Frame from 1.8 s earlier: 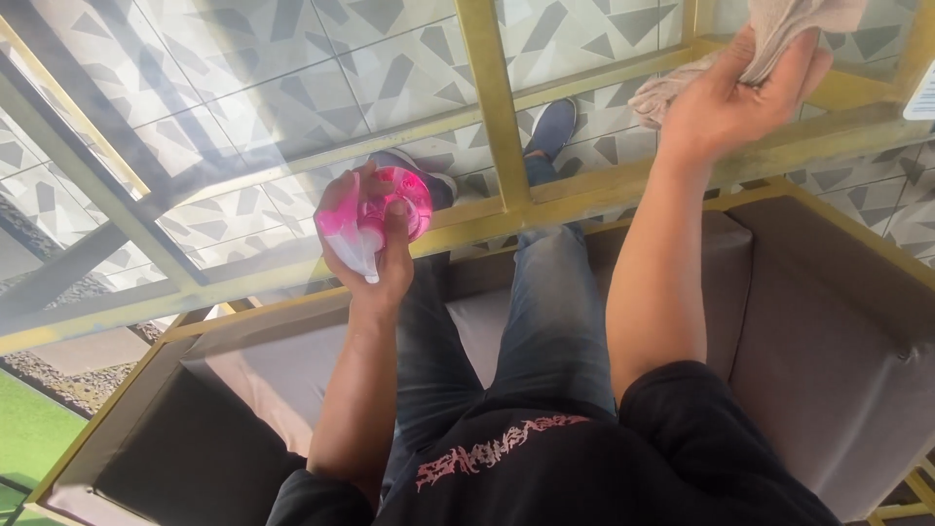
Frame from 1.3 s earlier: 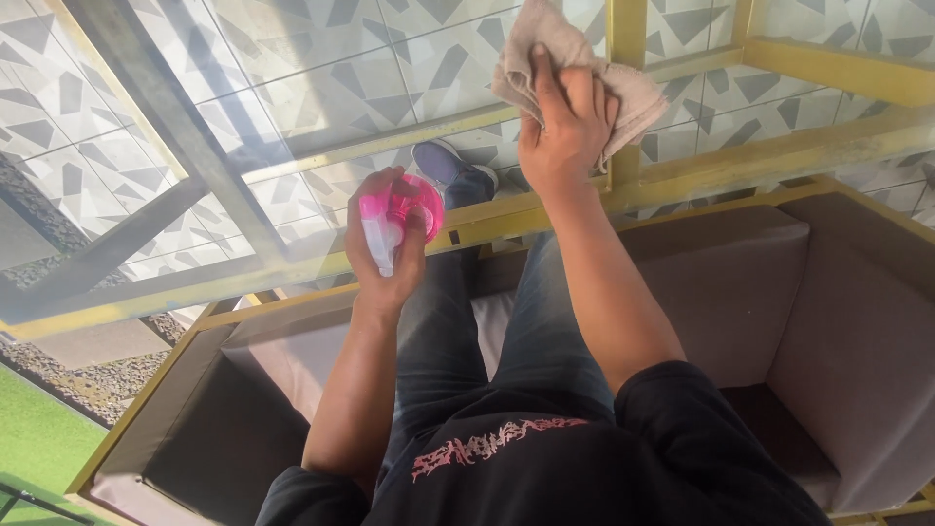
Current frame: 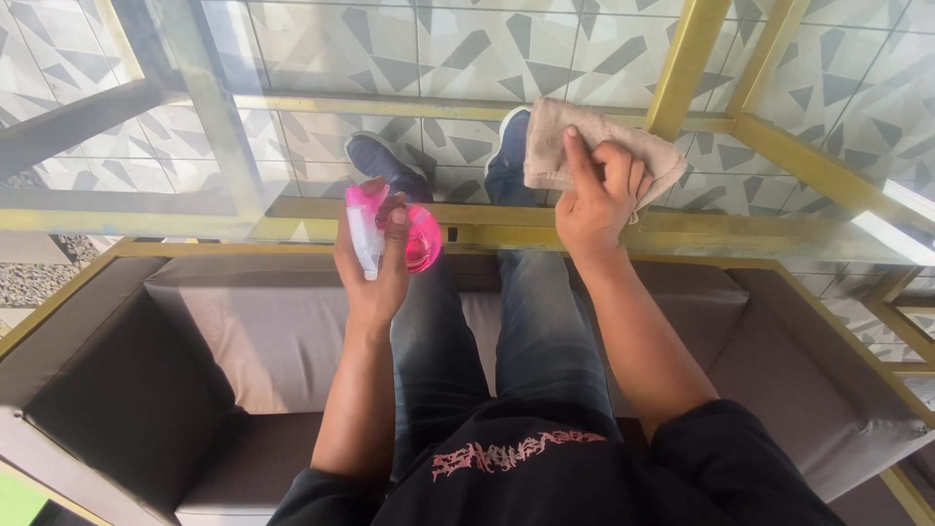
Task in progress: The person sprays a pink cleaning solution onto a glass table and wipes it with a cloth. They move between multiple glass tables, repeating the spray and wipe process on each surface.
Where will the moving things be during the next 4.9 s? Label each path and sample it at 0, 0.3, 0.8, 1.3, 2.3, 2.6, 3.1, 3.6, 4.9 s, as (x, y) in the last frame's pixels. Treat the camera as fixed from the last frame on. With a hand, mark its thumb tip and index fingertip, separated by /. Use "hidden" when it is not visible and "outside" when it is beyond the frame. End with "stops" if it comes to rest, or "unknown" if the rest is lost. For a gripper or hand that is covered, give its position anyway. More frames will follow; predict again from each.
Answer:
pink spray bottle: (393, 232) (328, 229) (156, 222) (160, 212) (130, 207) (128, 213) (90, 214) (156, 213) (315, 191)
beige cleaning cloth: (602, 150) (536, 82) (224, 59) (575, 70) (581, 131) (415, 122) (315, 175) (572, 168) (482, 178)
left hand: (397, 215)/(380, 182) (332, 214)/(318, 183) (149, 206)/(136, 173) (158, 198)/(147, 154) (125, 194)/(96, 153) (123, 198)/(99, 155) (79, 203)/(58, 154) (157, 205)/(130, 165) (333, 215)/(303, 158)
right hand: (596, 166)/(564, 133) (529, 109)/(492, 45) (211, 87)/(146, 69) (561, 108)/(533, 15) (560, 169)/(557, 113) (404, 147)/(370, 88) (297, 193)/(270, 173) (541, 190)/(559, 136) (467, 193)/(445, 153)

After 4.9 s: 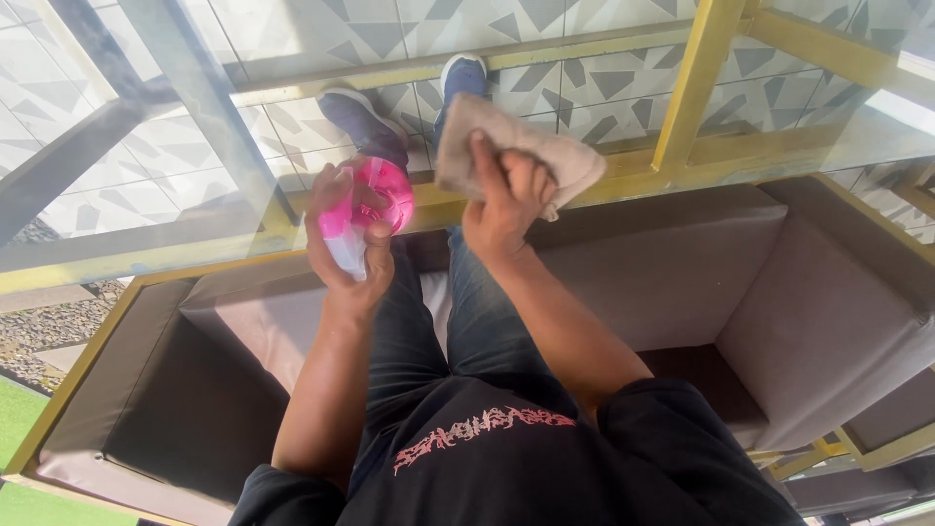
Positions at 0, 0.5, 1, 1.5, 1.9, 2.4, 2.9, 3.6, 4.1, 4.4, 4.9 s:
pink spray bottle: (362, 209) (335, 197) (209, 225) (115, 266) (180, 273) (140, 301) (13, 346) (40, 338) (128, 295) (181, 278) (279, 243)
beige cleaning cloth: (517, 153) (700, 26) (309, 32) (245, 126) outside (187, 207) (19, 173) (214, 150) (347, 134) (417, 32) (574, 143)
left hand: (386, 230)/(343, 176) (351, 204)/(314, 161) (209, 225)/(170, 199) (117, 263)/(78, 231) (157, 248)/(185, 228) (120, 281)/(134, 260) outside/(10, 303) (4, 338)/(35, 295) (114, 289)/(106, 247) (171, 272)/(154, 227) (271, 235)/(254, 188)
right hand: (503, 171)/(474, 134) (687, 75)/outside (299, 71)/(206, 11) (245, 146)/(179, 131) outside (200, 232)/(153, 223) (45, 197)/outside unknown

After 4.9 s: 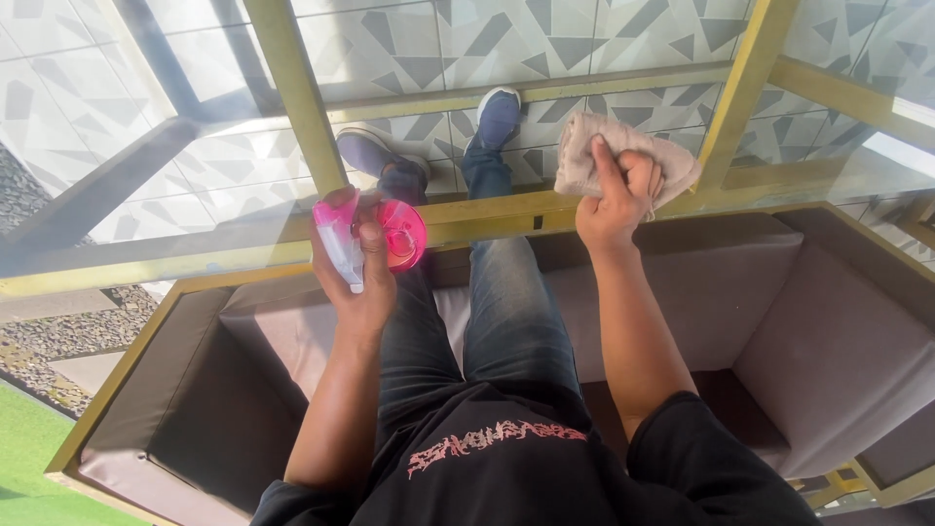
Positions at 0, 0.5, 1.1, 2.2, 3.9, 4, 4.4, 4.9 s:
pink spray bottle: (371, 237) (499, 203) (625, 170) (656, 187) (877, 204) (896, 211) outside outside
beige cleaning cloth: (625, 161) (695, 81) (767, 76) hidden outside outside (888, 204) outside
left hand: (370, 228)/(350, 188) (513, 197)/(478, 157) (645, 170)/(608, 129) (683, 178)/(634, 143) (899, 215)/(867, 161) (923, 219)/(884, 165) outside outside
right hand: (618, 167)/(591, 140) (660, 110)/(665, 45) (727, 80)/(740, 35) (763, 107)/(823, 46) (907, 121)/outside unknown

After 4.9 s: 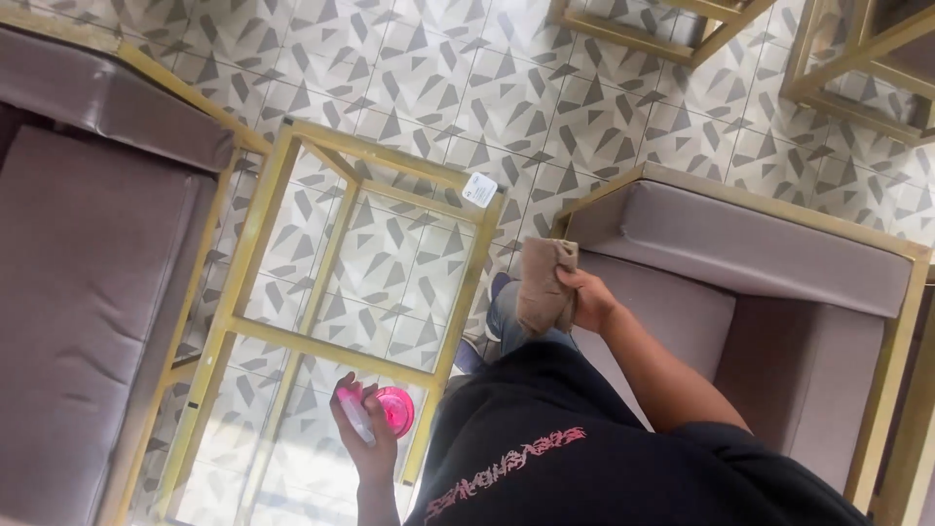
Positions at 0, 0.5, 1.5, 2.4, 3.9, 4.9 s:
pink spray bottle: (377, 412) (458, 231) (742, 39) outside outside outside
beige cleaning cloth: (546, 285) (629, 223) (768, 93) hidden outside outside
left hand: (372, 396)/(352, 378) (454, 212)/(445, 198) (761, 36)/(773, 3) outside outside outside
right hand: (555, 275)/(543, 271) (635, 213)/(630, 208) (793, 83)/(762, 88) outside outside outside

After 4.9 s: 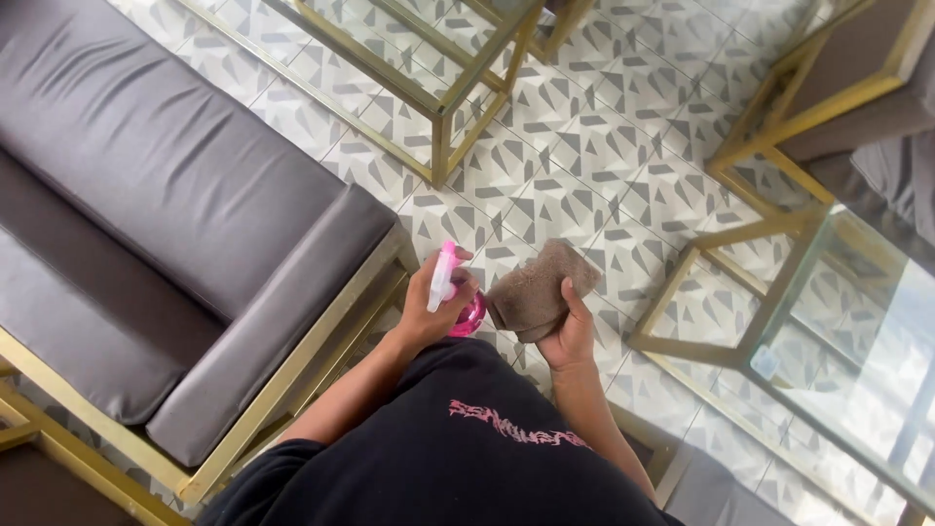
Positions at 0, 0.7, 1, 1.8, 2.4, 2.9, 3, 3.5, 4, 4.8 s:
pink spray bottle: (456, 292) (458, 52) (473, 18) outside outside outside outside outside (324, 21) (331, 41)
beige cleaning cloth: (541, 289) (519, 70) (517, 1) outside outside outside outside (389, 2) (450, 51) (431, 78)
left hand: (471, 288)/(469, 258) (465, 30)/(459, 19) (481, 4)/outside outside outside outside outside outside (340, 18)/(346, 27) (348, 33)/(351, 46)
right hand: (565, 278)/(553, 263) (529, 44)/(510, 53) outside outside outside outside outside outside/(412, 9) (448, 39)/(466, 55) (429, 76)/(439, 88)

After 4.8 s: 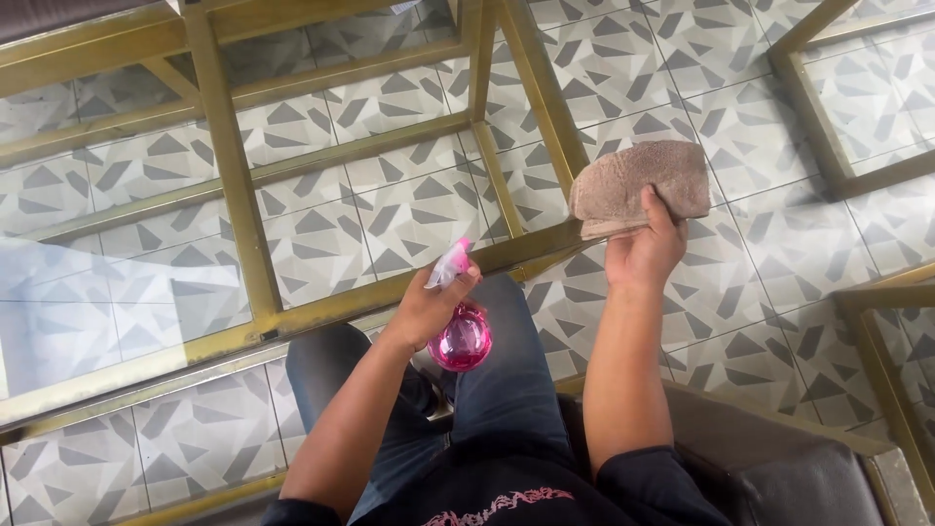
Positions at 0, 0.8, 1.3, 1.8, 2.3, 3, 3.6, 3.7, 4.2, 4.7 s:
pink spray bottle: (457, 307) (470, 307) (443, 309) (351, 337) (209, 329) (226, 313) (223, 303) stops
beige cleaning cloth: (640, 187) (658, 191) (646, 191) (613, 99) (496, 215) (422, 203) (505, 148) (469, 143) (388, 254) (322, 191)
left hand: (475, 269)/(480, 278) (496, 275)/(489, 277) (458, 276)/(459, 279) (350, 303)/(357, 294) (195, 309)/(181, 301) (230, 291)/(196, 280) (236, 287)/(200, 271) (234, 290)/(198, 272) (226, 297)/(199, 275) (222, 297)/(196, 273)
right hand: (649, 187)/(668, 186) (663, 195)/(689, 189) (653, 189)/(676, 188) (589, 132)/(593, 125) (484, 261)/(473, 230) (409, 238)/(389, 220) (488, 179)/(478, 148) (438, 173)/(435, 141) (400, 294)/(364, 278) (325, 237)/(288, 206)

